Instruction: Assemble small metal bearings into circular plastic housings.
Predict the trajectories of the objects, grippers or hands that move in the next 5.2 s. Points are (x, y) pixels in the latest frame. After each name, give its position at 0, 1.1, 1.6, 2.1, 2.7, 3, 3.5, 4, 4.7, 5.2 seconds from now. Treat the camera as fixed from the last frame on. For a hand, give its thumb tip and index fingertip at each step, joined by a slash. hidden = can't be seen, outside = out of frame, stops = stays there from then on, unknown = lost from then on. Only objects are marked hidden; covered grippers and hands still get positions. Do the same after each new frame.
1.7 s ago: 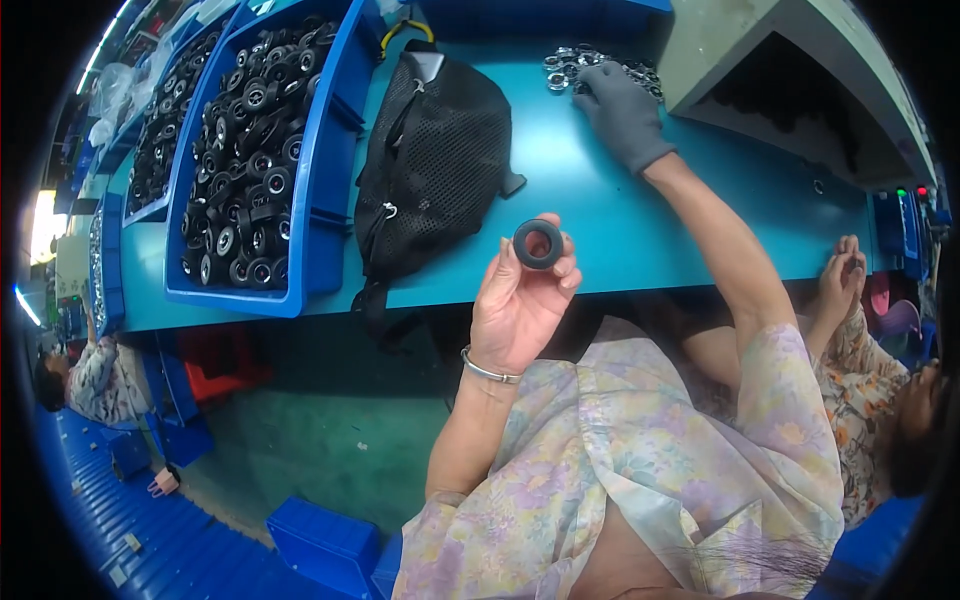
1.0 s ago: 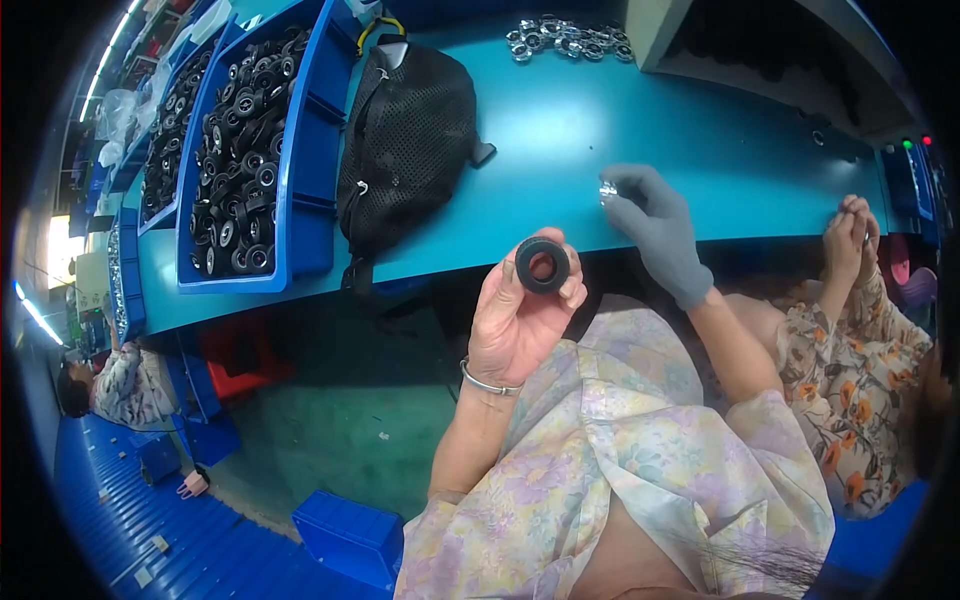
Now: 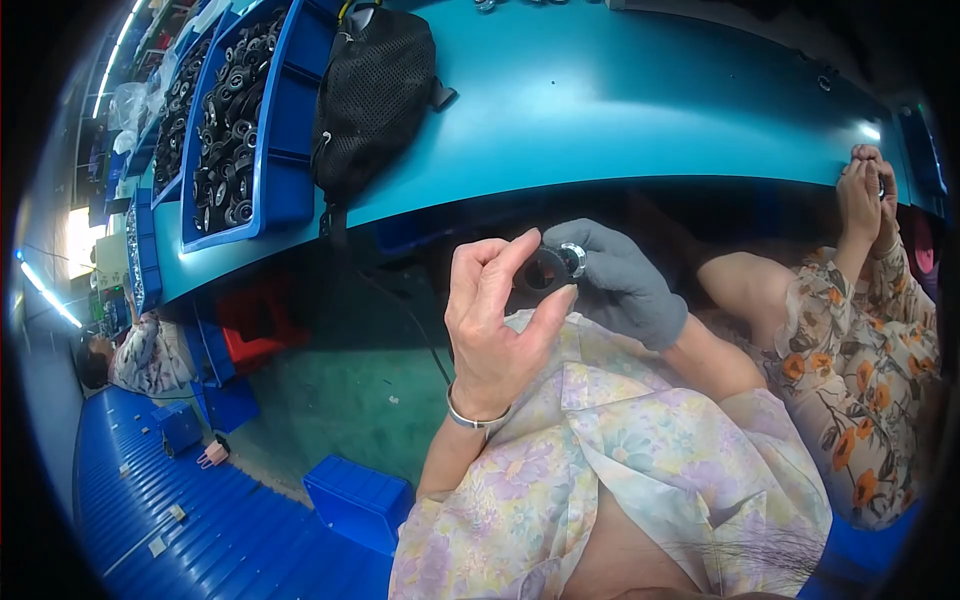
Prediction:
black ring-shaped tire housing: (543, 270) (516, 291) (467, 309) (468, 305) (508, 294) (522, 298) (524, 293) (522, 297) (547, 321) (551, 302)
shiny metal bearing hub: (571, 259) (538, 270) (533, 284) (531, 291) (555, 276) (565, 291) (566, 278) (539, 294) (563, 345) (550, 343)
left hand: (558, 293)/(534, 239) (560, 313)/(499, 266) (445, 330)/(481, 272) (430, 311)/(473, 265) (479, 301)/(507, 259) (495, 305)/(521, 262) (491, 294)/(523, 264) (499, 305)/(524, 268) (536, 323)/(552, 295) (534, 306)/(554, 276)
right hand: (588, 258)/(549, 241) (548, 296)/(512, 272) (556, 275)/(520, 263) (543, 282)/(523, 272) (573, 271)/(558, 270) (576, 293)/(565, 277) (583, 267)/(562, 270) (557, 282)/(539, 283) (573, 318)/(561, 310) (561, 340)/(555, 316)

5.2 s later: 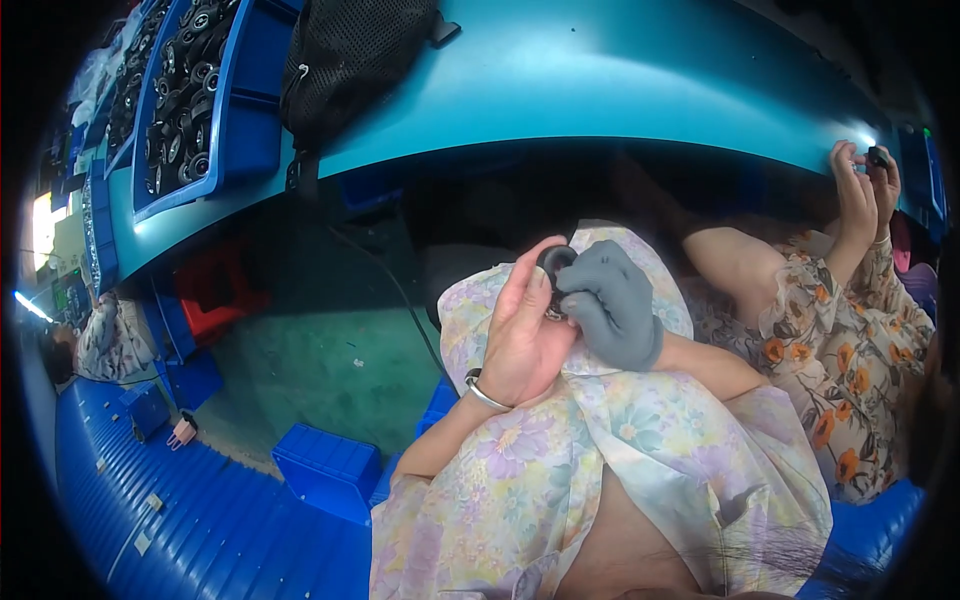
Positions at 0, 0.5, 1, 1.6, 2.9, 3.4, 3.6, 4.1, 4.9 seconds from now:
black ring-shaped tire housing: (557, 267) (535, 246) (522, 232) (534, 237) (547, 266) (549, 271) (548, 267) (543, 269) (538, 275)
shiny metal bearing hub: (555, 312) (544, 286) (534, 270) (581, 255) (607, 263) (606, 262) (605, 258) (593, 261) (556, 288)
left hand: (540, 272)/(559, 239) (510, 256)/(530, 215) (502, 244)/(516, 199) (501, 244)/(527, 217) (522, 273)/(551, 221) (511, 275)/(556, 228) (502, 269)/(552, 232) (504, 279)/(544, 240) (525, 297)/(540, 238)
right hand: (565, 309)/(563, 283) (552, 306)/(551, 276) (543, 279)/(542, 249) (594, 252)/(587, 236) (623, 257)/(601, 257) (621, 257)/(602, 258) (619, 254)/(600, 254) (610, 255)/(591, 256) (566, 288)/(573, 268)

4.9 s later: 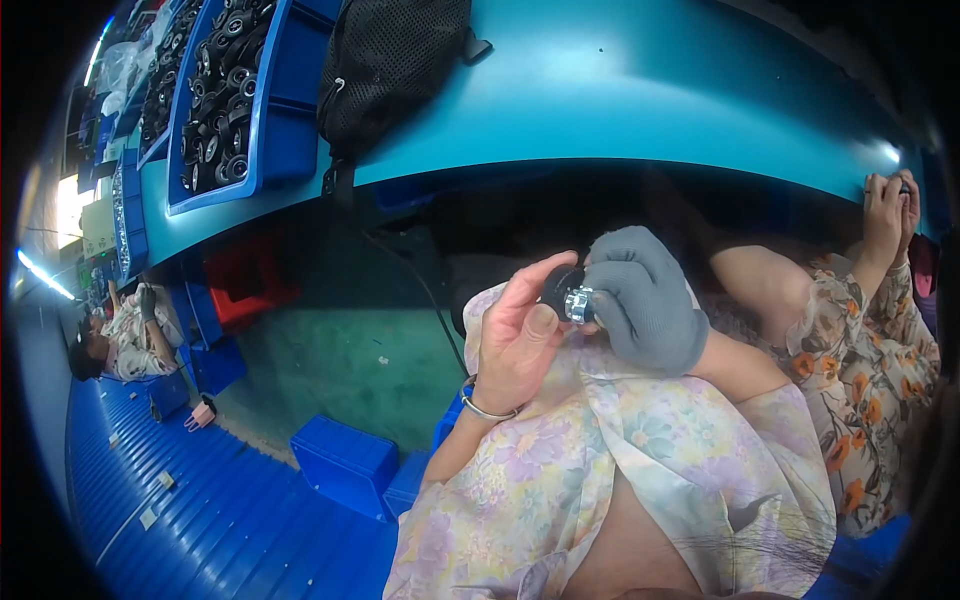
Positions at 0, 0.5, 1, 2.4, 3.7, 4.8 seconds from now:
black ring-shaped tire housing: (562, 291) (554, 286) (558, 282) (551, 278) (553, 290) (541, 260)
shiny metal bearing hub: (579, 304) (565, 303) (565, 300) (566, 297) (552, 298) (537, 260)
left hand: (549, 312)/(567, 255) (564, 321)/(540, 254) (562, 311)/(550, 254) (547, 297)/(541, 261) (545, 315)/(531, 268) (531, 273)/(519, 246)
right hand: (589, 305)/(597, 286) (574, 318)/(576, 283) (569, 318)/(566, 287) (570, 319)/(572, 277) (562, 305)/(557, 276) (550, 270)/(543, 249)

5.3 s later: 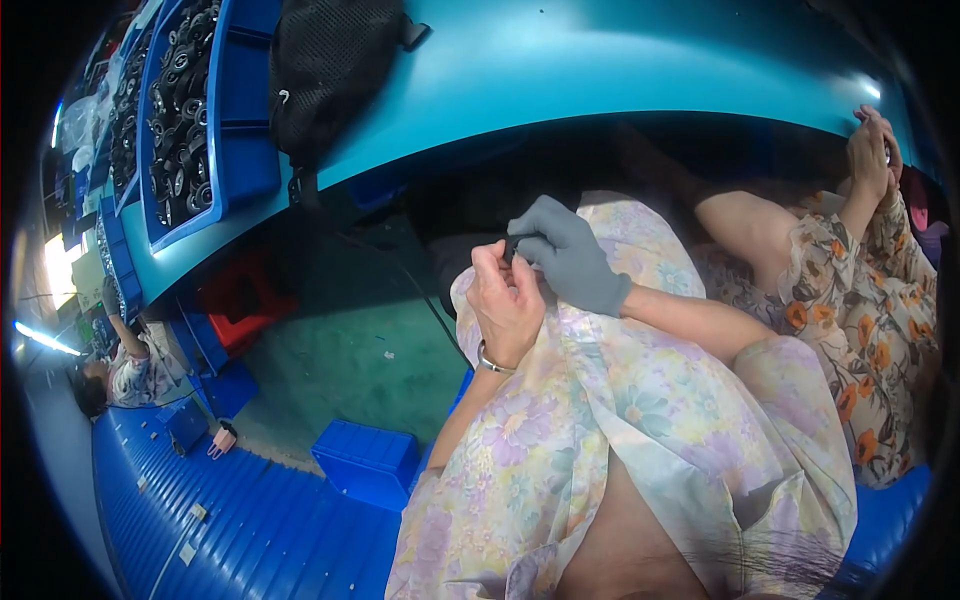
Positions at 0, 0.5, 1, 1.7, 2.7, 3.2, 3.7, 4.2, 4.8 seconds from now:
black ring-shaped tire housing: (513, 249) (528, 256) (529, 253) (544, 271) (548, 272) (548, 273) (552, 273) (543, 268) (536, 262)
shiny metal bearing hub: (522, 249) (534, 261) (530, 257) hidden (544, 272) (543, 271) (542, 270) (542, 268) (534, 262)
left hand: (519, 258)/(508, 247) (522, 261)/(516, 249) (523, 255)/(517, 243) (533, 274)/(528, 263) (527, 275)/(539, 270) (536, 277)/(539, 270) (547, 290)/(541, 263) (532, 282)/(524, 250) (519, 275)/(510, 238)
right hand: (527, 248)/(522, 239) (540, 250)/(524, 236) (550, 250)/(531, 228) (546, 267)/(539, 259) (547, 284)/(530, 252) (550, 267)/(547, 262) (554, 270)/(554, 263) (550, 293)/(532, 247) (542, 285)/(525, 247)

